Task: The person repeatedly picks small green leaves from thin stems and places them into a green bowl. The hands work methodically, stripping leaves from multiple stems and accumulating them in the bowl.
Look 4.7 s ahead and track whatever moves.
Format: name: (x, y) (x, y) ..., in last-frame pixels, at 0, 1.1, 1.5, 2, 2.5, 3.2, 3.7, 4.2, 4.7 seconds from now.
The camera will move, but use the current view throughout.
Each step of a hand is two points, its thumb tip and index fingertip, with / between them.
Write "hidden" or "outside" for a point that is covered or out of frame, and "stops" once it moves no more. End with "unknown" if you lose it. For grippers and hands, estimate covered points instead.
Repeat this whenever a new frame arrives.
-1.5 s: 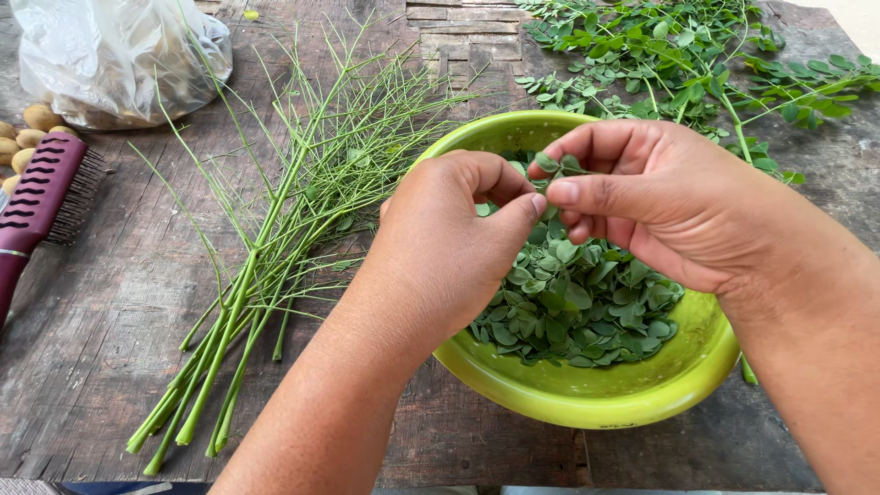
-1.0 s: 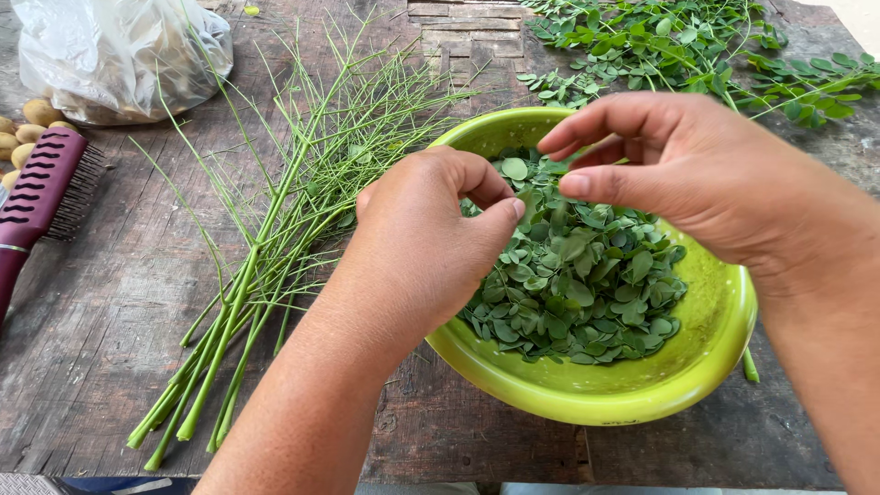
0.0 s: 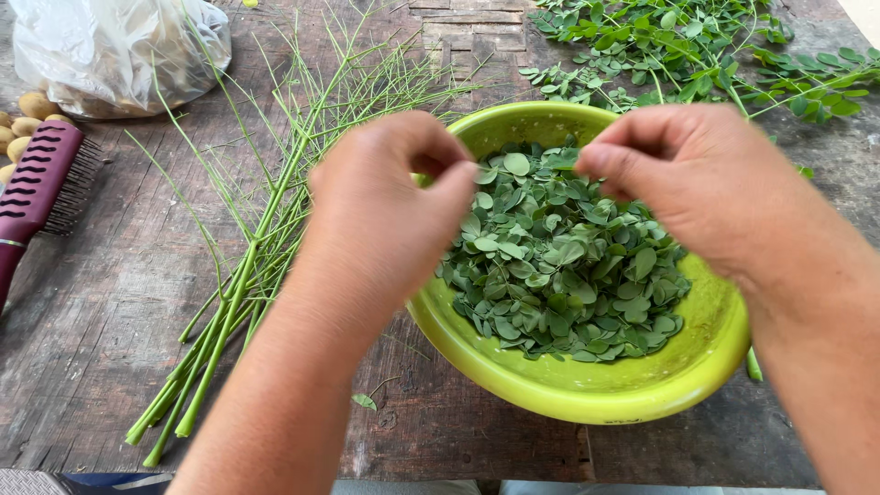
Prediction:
small green leaf sprig: hidden hidden hidden hidden (598, 161) (594, 201) (566, 185) (601, 167) (567, 171)
left hand: (459, 178)/(462, 178) (468, 199)/(461, 185) (454, 202)/(451, 191) (447, 211)/(454, 199) (480, 206)/(481, 193) (513, 208)/(512, 199) (542, 189)/(530, 195) (524, 202)/(511, 204) (546, 194)/(526, 164)
right hand: (594, 164)/(590, 174) (594, 237)/(586, 160) (603, 203)/(580, 151) (626, 201)/(608, 184) (621, 169)/(612, 147) (625, 198)/(609, 186) (617, 180)/(582, 171) (624, 169)/(615, 157) (600, 169)/(566, 153)

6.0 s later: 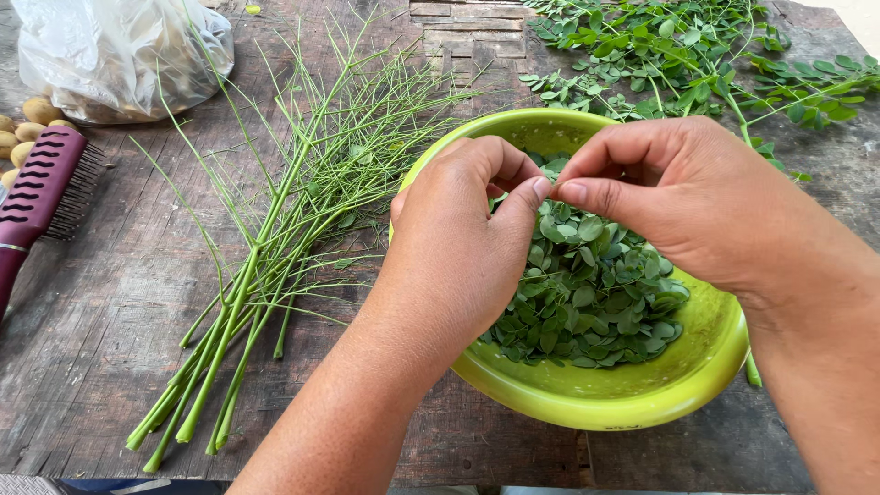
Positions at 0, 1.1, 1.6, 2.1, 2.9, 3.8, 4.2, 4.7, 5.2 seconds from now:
small green leaf sprig: hidden hidden (521, 175) (550, 181) (500, 201) (548, 187) (557, 195) (553, 208) (565, 211)
left hand: (538, 187)/(528, 189) (442, 195)/(433, 170) (470, 195)/(462, 172) (525, 184)/(509, 187) (488, 210)/(483, 200) (529, 218)/(515, 199) (540, 201)/(526, 196) (542, 190)/(532, 189) (551, 202)/(543, 198)
right hand: (570, 195)/(562, 198) (591, 203)/(565, 192) (552, 187)/(548, 182) (577, 193)/(548, 170) (594, 180)/(579, 165) (581, 185)/(572, 175) (573, 200)/(567, 192) (570, 223)/(563, 220) (589, 228)/(585, 219)

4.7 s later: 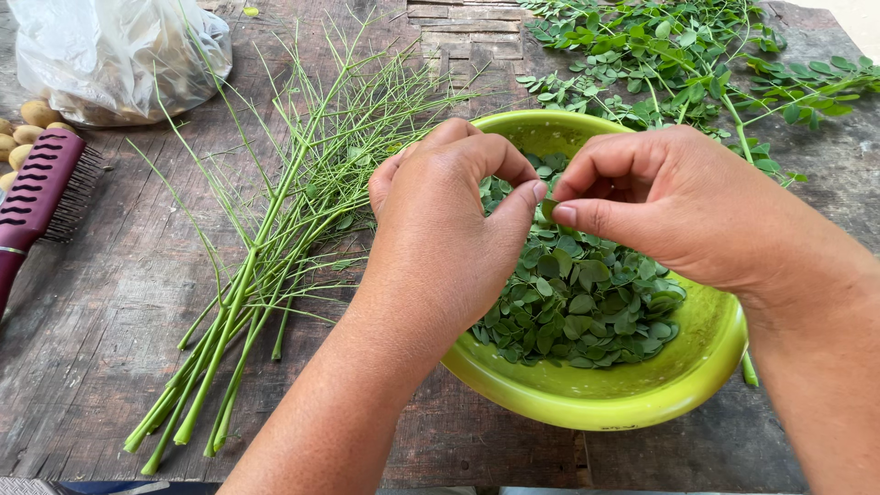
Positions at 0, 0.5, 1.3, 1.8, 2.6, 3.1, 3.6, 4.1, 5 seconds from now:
small green leaf sprig: hidden hidden hidden (559, 181) (560, 200) (595, 201) (611, 187) (614, 181) hidden
left hand: (537, 190)/(527, 189) (546, 203)/(538, 198) (365, 170)/(364, 142) (543, 194)/(526, 194) (531, 174)/(521, 168) (518, 198)/(511, 173) (490, 177)/(484, 178) (517, 186)/(516, 185) (440, 205)/(434, 175)
right hand: (566, 223)/(559, 220) (584, 228)/(580, 219) (595, 226)/(570, 211) (574, 195)/(567, 173) (576, 187)/(570, 169) (610, 184)/(600, 167) (629, 172)/(619, 156) (631, 164)/(623, 146) (586, 316)/(513, 274)

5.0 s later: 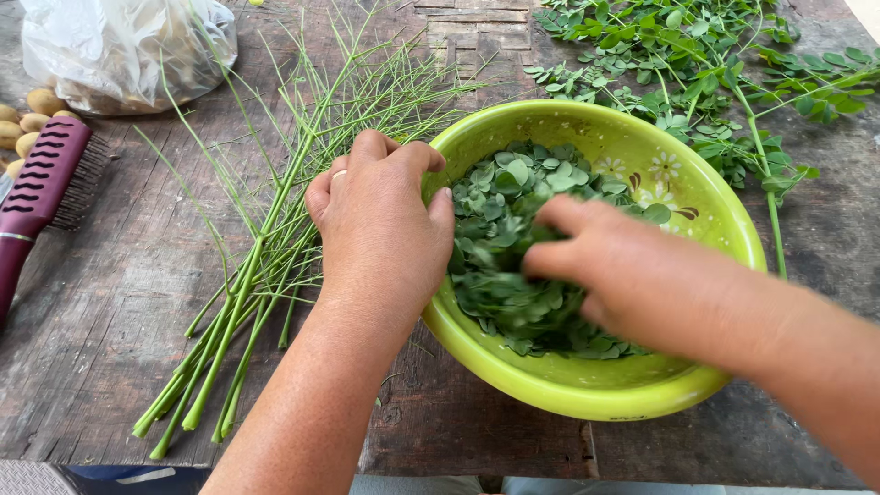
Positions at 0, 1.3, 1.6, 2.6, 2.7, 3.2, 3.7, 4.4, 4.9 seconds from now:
small green leaf sprig: hidden hidden (597, 190) (594, 177) (591, 180) (574, 184) (589, 199) (615, 200) hidden
left hand: (443, 198)/(436, 167) (439, 203)/(437, 177) (446, 198)/(442, 170) (567, 184)/(543, 186) (566, 182)/(541, 180) (556, 197)/(539, 193) (567, 185)/(545, 178) (543, 190)/(527, 191) (362, 139)/(358, 142)
right hand: (589, 310)/(516, 268) (635, 174)/(611, 165) (603, 199)/(614, 184) (617, 165)/(605, 163) (615, 163)/(602, 166) (599, 184)/(589, 173) (612, 176)/(600, 174) (629, 173)/(622, 163) (604, 221)/(598, 214)

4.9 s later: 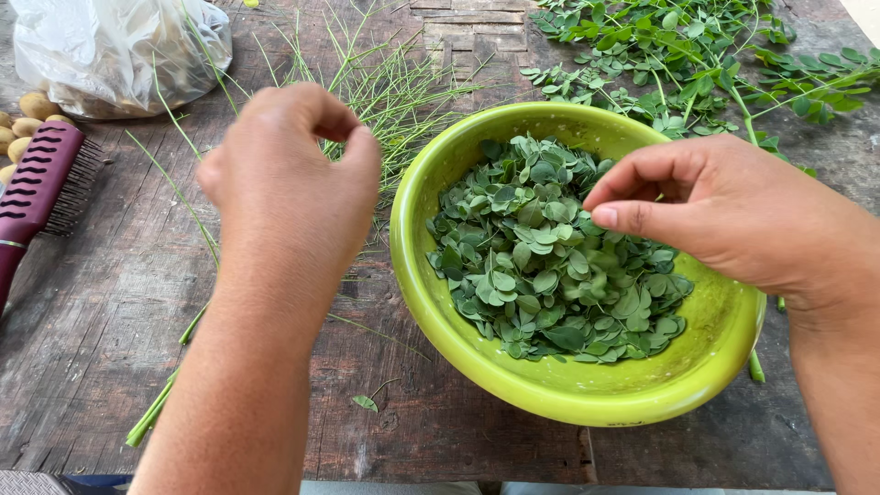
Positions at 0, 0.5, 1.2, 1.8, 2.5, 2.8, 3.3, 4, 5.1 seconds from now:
small green leaf sprig: hidden hidden (572, 174) (602, 168) (561, 183) (610, 171) (568, 177) (593, 167) hidden
left hand: (359, 140)/(354, 144) (423, 168)/(415, 154) (547, 193)/(537, 200) (529, 205)/(513, 207) (546, 199)/(533, 197) (535, 200)/(523, 197) (550, 190)/(528, 182) (548, 190)/(534, 183) (598, 172)/(599, 176)
right hand: (603, 221)/(597, 214) (576, 227)/(578, 214) (594, 185)/(572, 168) (630, 141)/(600, 147) (584, 185)/(567, 176) (631, 152)/(616, 142) (599, 162)/(582, 165) (588, 177)/(578, 175) (626, 156)/(602, 142)

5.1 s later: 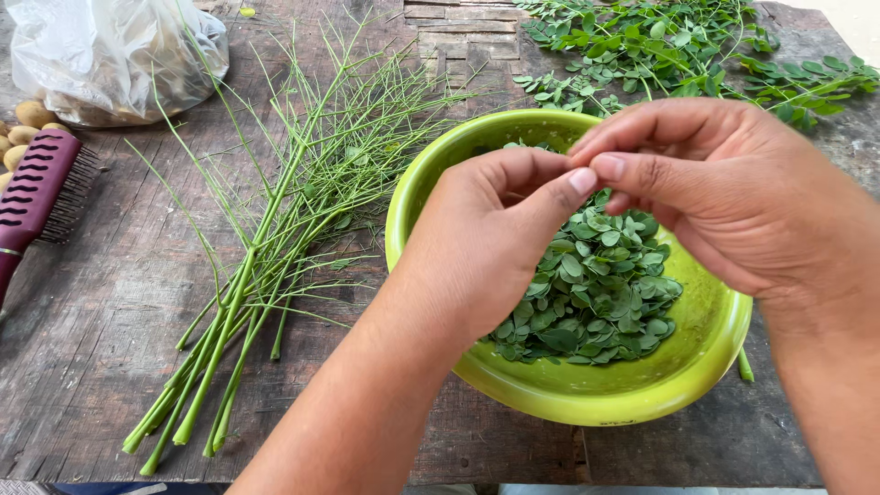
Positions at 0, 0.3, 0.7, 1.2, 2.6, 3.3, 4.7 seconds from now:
small green leaf sprig: hidden hidden hidden (587, 193) (621, 201) (605, 207) hidden
left hand: (591, 176)/(592, 180) (585, 156)/(589, 176) (389, 161)/(388, 173) (524, 190)/(510, 168) (500, 184)/(488, 187) (562, 216)/(542, 199) (417, 210)/(409, 170)
right hand: (618, 161)/(594, 147) (629, 155)/(605, 134) (663, 219)/(649, 195) (603, 207)/(595, 196) (621, 191)/(617, 169) (609, 202)/(603, 177) (602, 197)/(572, 147)

